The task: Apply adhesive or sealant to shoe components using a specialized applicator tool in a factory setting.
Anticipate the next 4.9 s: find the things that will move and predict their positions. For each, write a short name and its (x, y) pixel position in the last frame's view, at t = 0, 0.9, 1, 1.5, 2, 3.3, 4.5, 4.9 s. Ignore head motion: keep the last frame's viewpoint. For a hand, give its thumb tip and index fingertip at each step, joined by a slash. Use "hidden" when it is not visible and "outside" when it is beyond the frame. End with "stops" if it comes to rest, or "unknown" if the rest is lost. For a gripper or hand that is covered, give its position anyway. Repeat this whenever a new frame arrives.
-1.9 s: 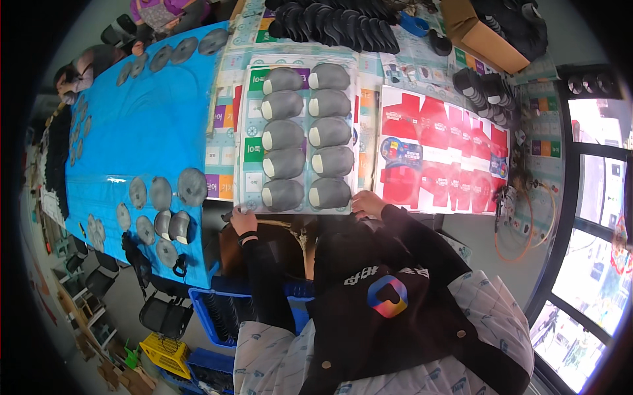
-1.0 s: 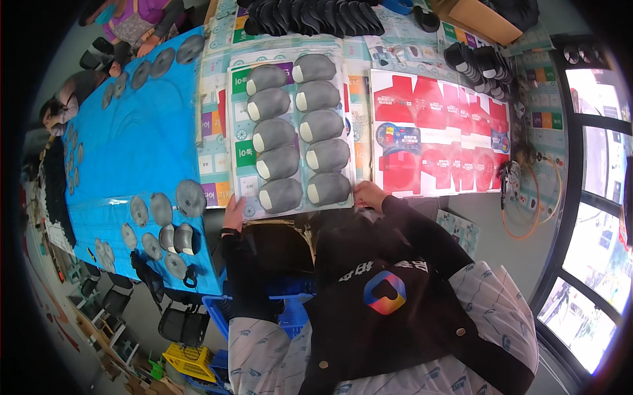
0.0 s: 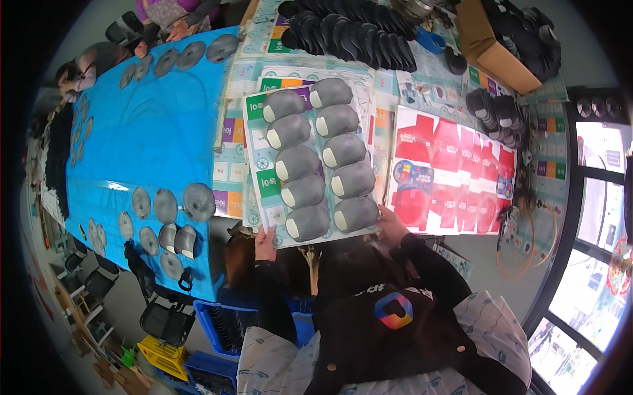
printed sheet with ten gray toe caps: (315, 161) (186, 134) (178, 146) (164, 129) (213, 116) stops
black toe cap with white patch: hidden hidden hidden hidden hidden (506, 114) (434, 240) (444, 226)
left hand: (272, 229)/(270, 218) (236, 194)/(231, 189) (232, 198)/(227, 193) (216, 165)/(213, 162) (230, 183)/(227, 183) (475, 128)/(476, 118) (433, 238)/(428, 231) (443, 229)/(440, 221)
right hand: (374, 221)/(370, 204) (298, 98)/(283, 91) (285, 101)/(270, 95) (246, 78)/(251, 63) (385, 169)/(383, 161) (493, 272)/(492, 271) (494, 225)/(502, 215) (507, 230)/(510, 223)

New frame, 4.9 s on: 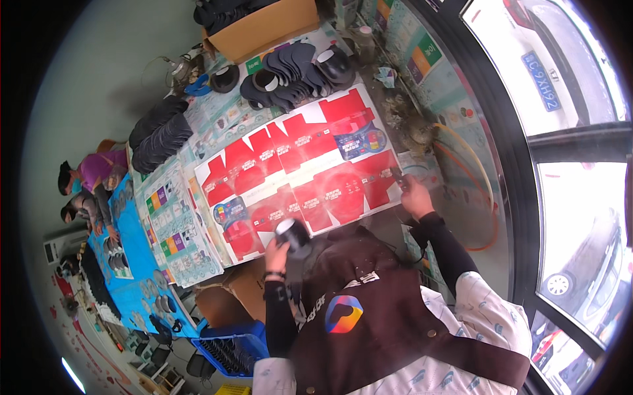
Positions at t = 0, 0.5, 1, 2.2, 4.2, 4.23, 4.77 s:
spray gun with orange hose: (401, 180) (373, 186) (348, 165) (355, 161) (349, 161) (349, 161) (344, 165)
black toe cap with white patch: (293, 237) (334, 164) (331, 167) (333, 166) (327, 164) stops
left hand: (288, 243)/(285, 234) (329, 166)/(323, 161) (320, 169)/(318, 165) (319, 169)/(318, 165) (309, 170)/(308, 168) (308, 170)/(308, 168) (294, 174)/(294, 173)
right hand: (402, 192)/(404, 180) (380, 201)/(380, 187) (351, 167)/(353, 165) (355, 167)/(355, 165) (348, 171)/(347, 164) stops

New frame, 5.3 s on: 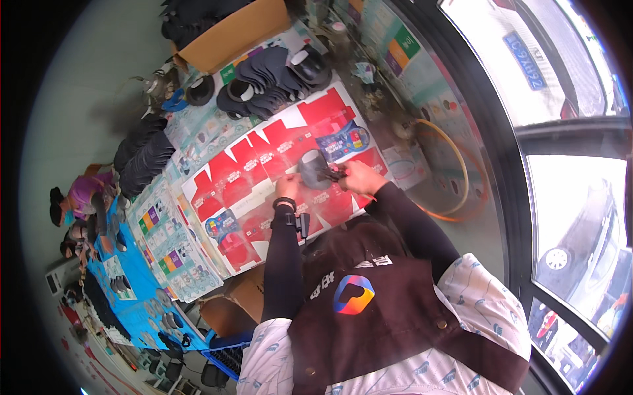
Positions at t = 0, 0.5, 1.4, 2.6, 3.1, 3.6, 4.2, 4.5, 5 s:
spray gun with orange hose: (337, 174) (383, 165) (347, 197) (365, 235) (359, 231) (366, 212) (383, 214) (389, 217) (380, 202)
black toe cap with white patch: (315, 169) (263, 179) (161, 208) stops
black toe cap with white patch: (240, 90) (240, 90) hidden (240, 80) (216, 87) (194, 214) (274, 291) (277, 276) (306, 208)
left hand: (296, 175)/(296, 177) (273, 178)/(267, 181) (180, 209)/(179, 212) (242, 74)/(245, 71) (204, 87)/(203, 81) (196, 217)/(185, 203) (259, 291)/(259, 287) (263, 278)/(263, 276) (295, 210)/(294, 206)
right hand: (341, 180)/(335, 170) (390, 175)/(380, 167) (352, 212)/(342, 198) (370, 256)/(365, 238) (366, 250)/(361, 235) (375, 227)/(368, 215) (392, 226)/(386, 217) (400, 230)/(393, 222) (387, 217)/(384, 207)

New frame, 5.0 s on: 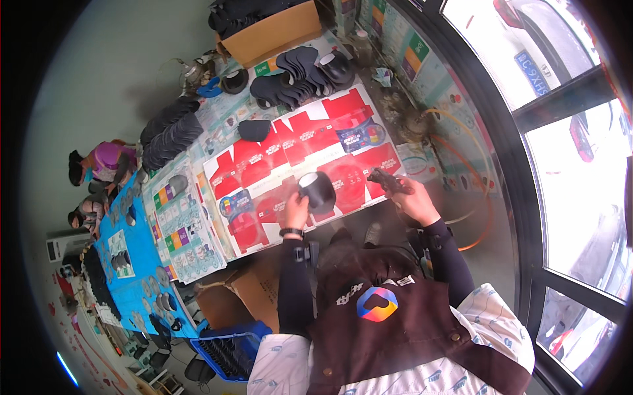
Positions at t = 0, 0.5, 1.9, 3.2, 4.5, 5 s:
spray gun with orange hose: (387, 182) (379, 177) (366, 172) (366, 153) (417, 214) (402, 204)
black toe cap with white patch: (316, 192) (320, 162) (323, 156) stops
yellow chair: hidden (454, 317) (405, 306) (388, 349) hidden hidden
left hand: (305, 196)/(305, 193) (310, 177)/(310, 163) (387, 313)/(380, 314) (355, 281)/(354, 282) (299, 230)/(294, 234) (363, 201)/(353, 203)
right hand: (394, 195)/(391, 187) (379, 190)/(376, 168) (375, 180)/(370, 177) (368, 163)/(366, 156) (419, 227)/(415, 214) (407, 212)/(405, 206)

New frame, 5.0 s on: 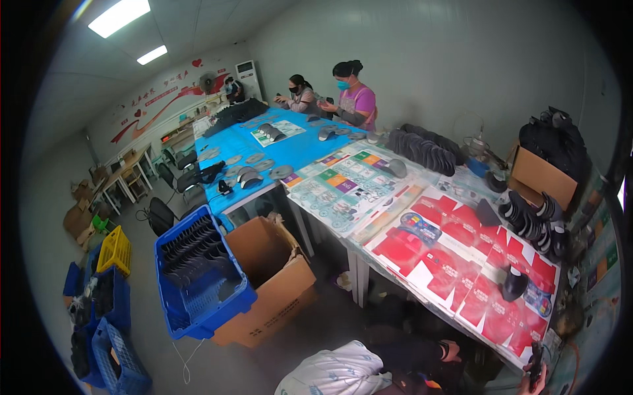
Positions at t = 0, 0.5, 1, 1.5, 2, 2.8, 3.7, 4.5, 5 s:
spray gun with orange hose: (535, 363) (529, 356) (550, 331) (537, 277) (519, 271) (523, 272) (518, 292) (520, 285) (520, 271)
black toe cap with white patch: (514, 283) (514, 283) (510, 280) (488, 291) (487, 293) (490, 291) (493, 290) stops
left hand: (461, 360)/(451, 354) (450, 358)/(445, 356) (509, 268)/(498, 262) (485, 282)/(478, 277) (480, 281)/(477, 278) (481, 279)/(480, 277) (482, 280)/(482, 277) (486, 280)/(484, 276) (477, 267)/(477, 266)
right hand: (531, 374)/(533, 368) (521, 371)/(529, 357) (545, 348)/(552, 331) (539, 296)/(541, 286) (526, 283)/(525, 286) (528, 286)/(526, 285) (520, 305)/(516, 305) (520, 304)/(518, 304) (524, 284)/(520, 292)

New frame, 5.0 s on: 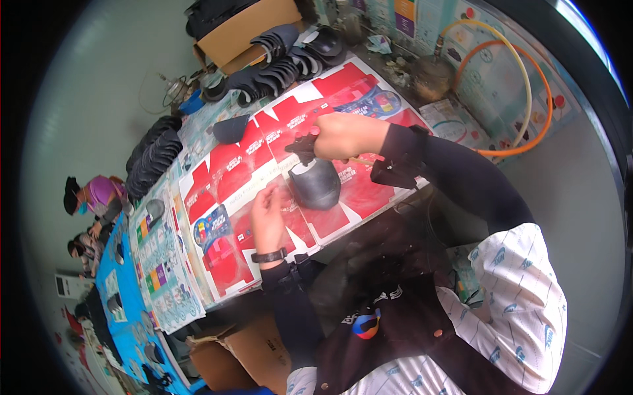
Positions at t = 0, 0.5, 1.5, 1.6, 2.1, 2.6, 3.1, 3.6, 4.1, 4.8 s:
spray gun with orange hose: (305, 147) (305, 143) (338, 133) (346, 119) (368, 102) (381, 100) (406, 90) (399, 96) (373, 87) (370, 106)
black toe cap with white patch: (315, 184) (315, 184) (315, 184) (315, 184) (315, 184) (313, 180) (160, 224) (163, 237) (150, 233) hidden
black toe cap with white patch: (230, 129) (230, 129) (230, 129) (230, 129) (230, 129) (230, 129) (230, 129) (230, 129) (235, 127) (282, 185)
left hand: (276, 190)/(277, 186) (252, 202)/(254, 196) (291, 189)/(289, 194) (294, 192)/(289, 195) (282, 188)/(284, 191) (299, 177)/(298, 186) (151, 231)/(155, 227) (175, 243)/(171, 248) (245, 133)/(215, 119) (261, 165)/(260, 155)
right hand: (326, 149)/(334, 156) (335, 156)/(339, 159) (364, 148)/(356, 139) (369, 134)/(359, 123) (389, 115)/(378, 113) (403, 116)/(390, 114) (437, 102)/(412, 93) (425, 113)/(404, 100) (398, 105)/(378, 93) (396, 131)/(383, 123)

